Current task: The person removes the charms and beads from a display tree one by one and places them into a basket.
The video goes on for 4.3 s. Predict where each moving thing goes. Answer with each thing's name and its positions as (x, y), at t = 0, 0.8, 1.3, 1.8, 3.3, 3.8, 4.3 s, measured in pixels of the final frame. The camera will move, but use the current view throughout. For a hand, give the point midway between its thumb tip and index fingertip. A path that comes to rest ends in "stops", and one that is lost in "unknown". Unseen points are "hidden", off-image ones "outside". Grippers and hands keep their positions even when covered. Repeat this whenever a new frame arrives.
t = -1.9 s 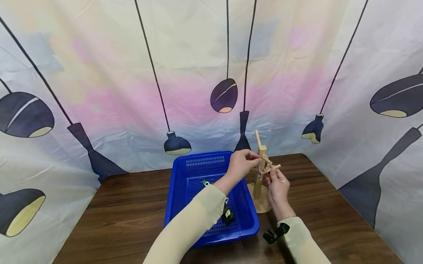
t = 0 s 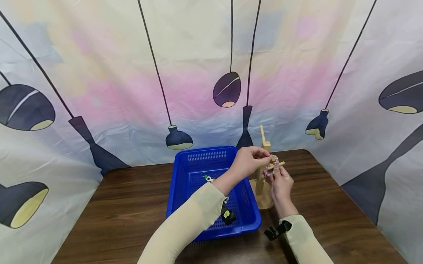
pink bead bracelet: (270, 166) (270, 171) (258, 173) (237, 176) (209, 197) stops
left hand: (266, 159) (266, 163) (254, 166) (233, 170) (201, 189) (198, 186) unknown

